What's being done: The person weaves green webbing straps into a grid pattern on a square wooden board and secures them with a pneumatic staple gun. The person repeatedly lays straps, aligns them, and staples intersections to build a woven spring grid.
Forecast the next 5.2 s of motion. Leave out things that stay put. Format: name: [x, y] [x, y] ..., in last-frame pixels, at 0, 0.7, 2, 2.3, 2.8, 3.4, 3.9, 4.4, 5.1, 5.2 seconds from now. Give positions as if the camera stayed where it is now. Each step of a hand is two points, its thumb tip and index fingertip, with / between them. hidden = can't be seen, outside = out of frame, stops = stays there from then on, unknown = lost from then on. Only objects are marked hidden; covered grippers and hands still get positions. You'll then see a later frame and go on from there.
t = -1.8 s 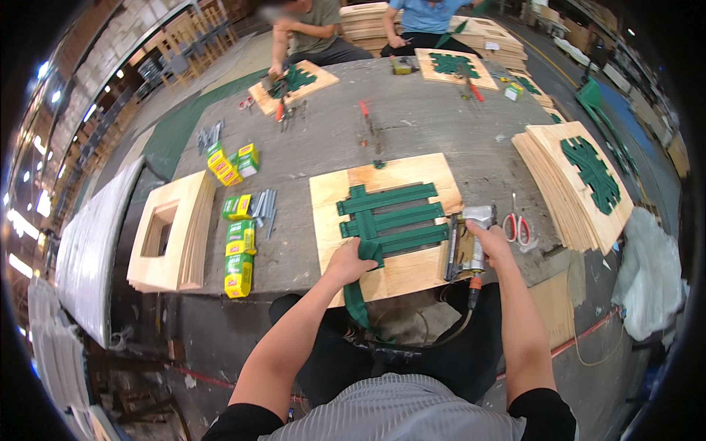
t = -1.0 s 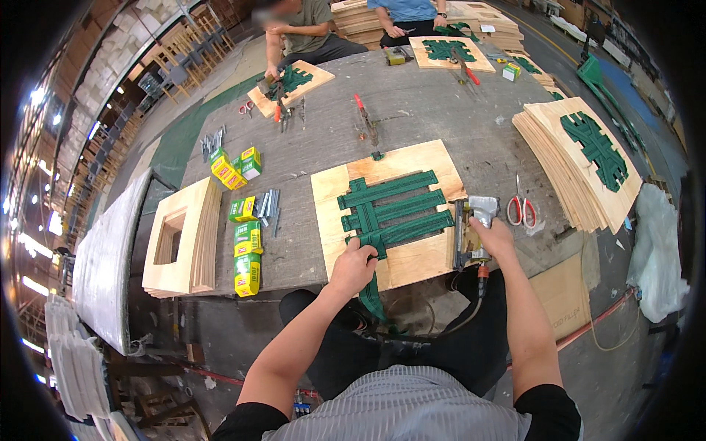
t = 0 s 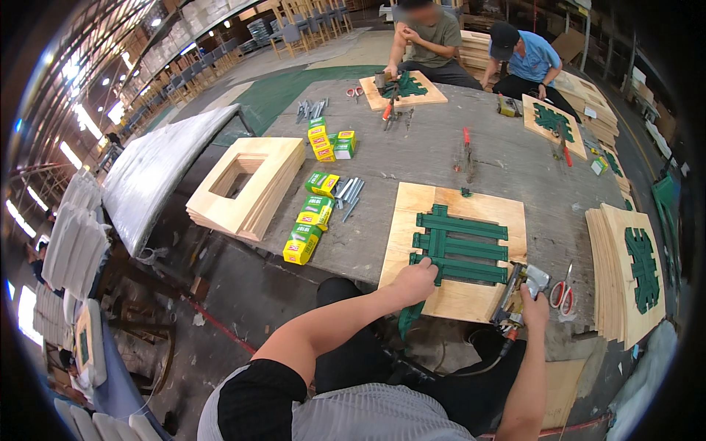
pneumatic staple gun: [521, 294] [521, 295] [521, 294] [521, 294] [521, 294] [521, 294] [523, 295] [485, 302] [436, 306] [437, 308]
left hand: [432, 281]/[431, 277] [428, 287]/[427, 284] [425, 267]/[432, 267] [428, 267]/[435, 267] [427, 267]/[434, 267] [434, 284]/[432, 268] [426, 280]/[433, 266] [434, 281]/[438, 269] stops
right hand: [523, 284]/[534, 294] [522, 287]/[532, 298] [431, 288]/[433, 285] [434, 282]/[436, 279] [438, 275]/[441, 275] [555, 337]/[555, 336] [526, 294]/[530, 298] [492, 291]/[496, 295] [429, 304]/[435, 302] [429, 305]/[435, 303]

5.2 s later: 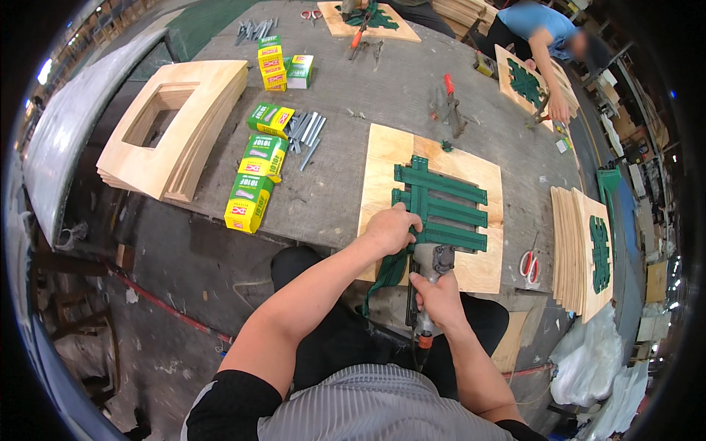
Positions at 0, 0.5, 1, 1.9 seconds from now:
pneumatic staple gun: [428, 282] [493, 262] stops
red-handled scissors: [531, 262] [531, 262] [531, 258] [499, 260]
long green webbing strap: [390, 270] [383, 269] [371, 268] [391, 264]
left hand: [411, 242]/[415, 230] [409, 247]/[412, 227] [396, 244]/[400, 222] [409, 216]/[417, 211]
right hand: [413, 275]/[416, 272] [499, 241]/[491, 247] [511, 247]/[509, 256] [493, 267]/[496, 248]

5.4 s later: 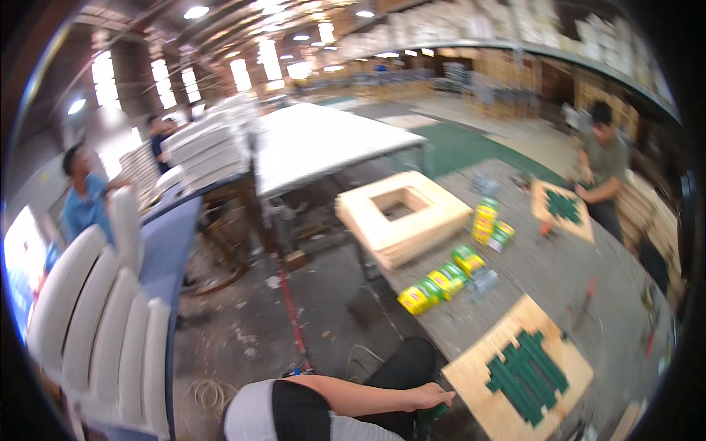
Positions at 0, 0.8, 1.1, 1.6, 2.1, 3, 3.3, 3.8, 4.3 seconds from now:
long green webbing strap: [432, 411] [500, 404] [548, 378] [505, 422] [492, 434] [514, 410] [513, 405] [525, 404] [523, 409]
left hand: [453, 398]/[448, 409] [530, 367]/[543, 347] [594, 312]/[611, 284] [529, 404]/[551, 383] [522, 408]/[530, 398] [524, 404]/[523, 401] [523, 398]/[524, 396] [541, 381]/[549, 374] [548, 387]/[549, 386]

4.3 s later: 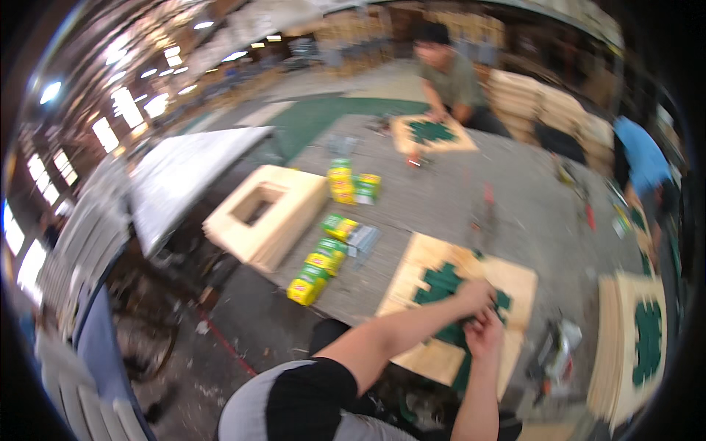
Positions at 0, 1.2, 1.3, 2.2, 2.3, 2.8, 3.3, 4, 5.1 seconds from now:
long green webbing strap: [470, 336] [469, 322] [470, 323] [470, 322] [473, 323] [468, 335] [467, 337] stops
left hand: [485, 305]/[487, 302] [484, 271]/[483, 267] [485, 274]/[484, 269] [483, 283]/[479, 278] [484, 287]/[480, 283] [486, 285]/[481, 287] [481, 282]/[478, 288] [480, 290]/[479, 287] [482, 302]/[486, 287]
right hand: [481, 307]/[482, 301] [449, 357]/[448, 349] [448, 359]/[447, 351] [447, 359]/[447, 352] [447, 364]/[446, 357] [497, 298]/[498, 296] [488, 290]/[490, 285] [489, 291]/[489, 287] [490, 283]/[493, 282]

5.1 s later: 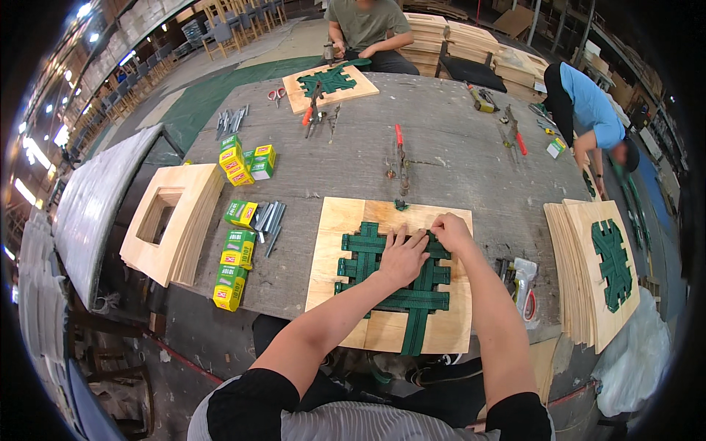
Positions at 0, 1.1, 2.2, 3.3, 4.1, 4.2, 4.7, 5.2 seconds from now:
pneumatic staple gun: [520, 287] [520, 287] [459, 258] [444, 253] [441, 252] [442, 252] [452, 257] [509, 290]
long green webbing strap: [421, 295] [420, 299] [412, 297] [404, 298] [401, 300] [401, 300] [388, 298] [367, 322]
left hand: [426, 252]/[427, 235] [427, 252]/[426, 232] [427, 250]/[427, 231] [424, 249]/[424, 234] [420, 249]/[421, 237] [421, 249]/[422, 238] [400, 246]/[403, 235] [395, 372]/[392, 340]
right hand: [432, 228]/[434, 225] [535, 270]/[538, 270] [447, 234]/[451, 235] [429, 233]/[434, 234] [427, 237]/[434, 237] [429, 238]/[435, 237] [443, 228]/[448, 232] [512, 253]/[509, 255]

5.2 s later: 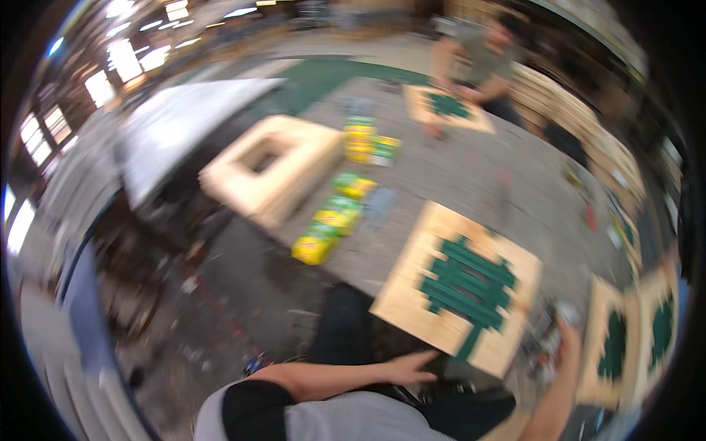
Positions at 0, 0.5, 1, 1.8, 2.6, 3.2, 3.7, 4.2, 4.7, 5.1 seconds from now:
left hand: [436, 379]/[442, 350] [476, 383]/[470, 375] [455, 392]/[448, 385] [417, 362]/[418, 357] [373, 333]/[370, 308] [383, 332]/[382, 312] stops
right hand: [563, 311]/[559, 313] [484, 357]/[481, 365] [481, 339]/[463, 344] [492, 328]/[480, 332] [491, 331]/[480, 333] [487, 332]/[477, 331] stops

